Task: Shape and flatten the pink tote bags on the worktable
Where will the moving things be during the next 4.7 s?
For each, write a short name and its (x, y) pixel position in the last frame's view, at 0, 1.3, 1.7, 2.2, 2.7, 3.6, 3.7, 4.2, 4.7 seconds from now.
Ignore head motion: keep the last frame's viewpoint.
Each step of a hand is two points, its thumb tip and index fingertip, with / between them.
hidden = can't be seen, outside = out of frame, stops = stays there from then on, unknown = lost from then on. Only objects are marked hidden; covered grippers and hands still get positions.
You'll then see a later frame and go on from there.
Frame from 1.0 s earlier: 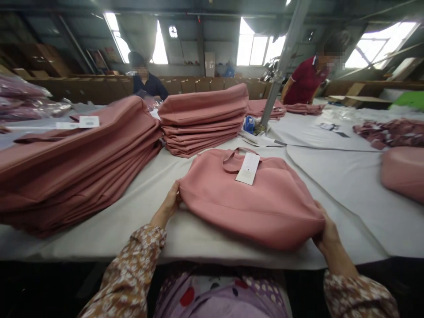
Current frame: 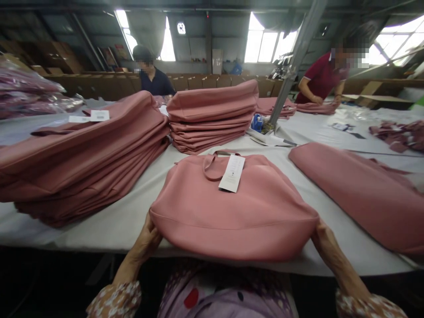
pink tote bag with hang tag: (233, 207) (237, 195) (229, 197) (235, 191) (237, 191) (236, 187) (234, 187) (227, 186) (238, 185)
left hand: (163, 223)/(158, 203) (174, 203)/(164, 194) (167, 207)/(156, 205) (192, 210)/(173, 188) (228, 194)/(229, 186) (238, 213)/(254, 184) (236, 207)/(254, 185) (236, 211)/(250, 204) (245, 209)/(249, 195)

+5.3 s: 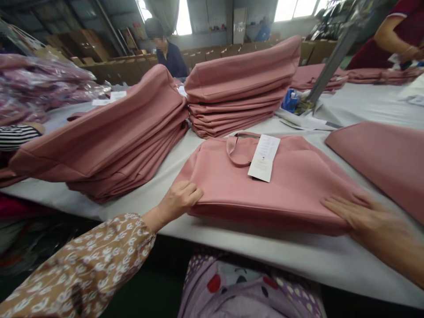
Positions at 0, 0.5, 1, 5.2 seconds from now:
pink tote bag with hang tag: (272, 184) (266, 183) (252, 182) (272, 186)
left hand: (195, 190)/(198, 193) (194, 202)/(206, 196) (227, 200)/(247, 187) (196, 190)/(174, 184)
right hand: (340, 218)/(320, 203) (337, 223)/(316, 212) (353, 220)/(367, 178) (312, 207)/(304, 197)

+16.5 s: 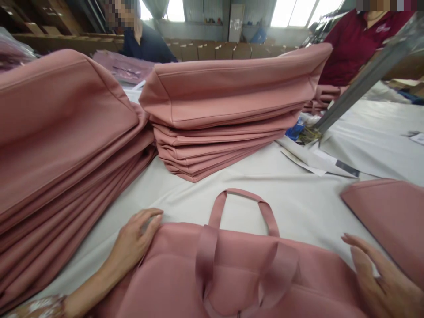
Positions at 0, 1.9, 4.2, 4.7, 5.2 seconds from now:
pink tote bag with hang tag: (238, 278) (253, 278) (199, 242) (179, 231) (231, 276)
left hand: (162, 216)/(164, 214) (241, 264)/(231, 245) (168, 206)/(164, 227) unknown

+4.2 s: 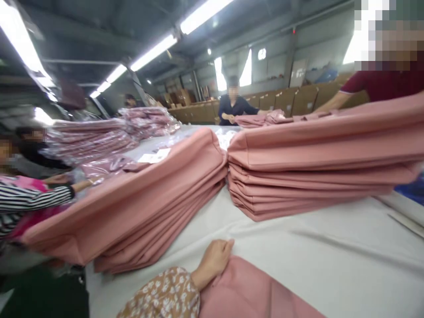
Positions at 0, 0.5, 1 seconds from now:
pink tote bag with hang tag: (255, 296) (235, 269) outside

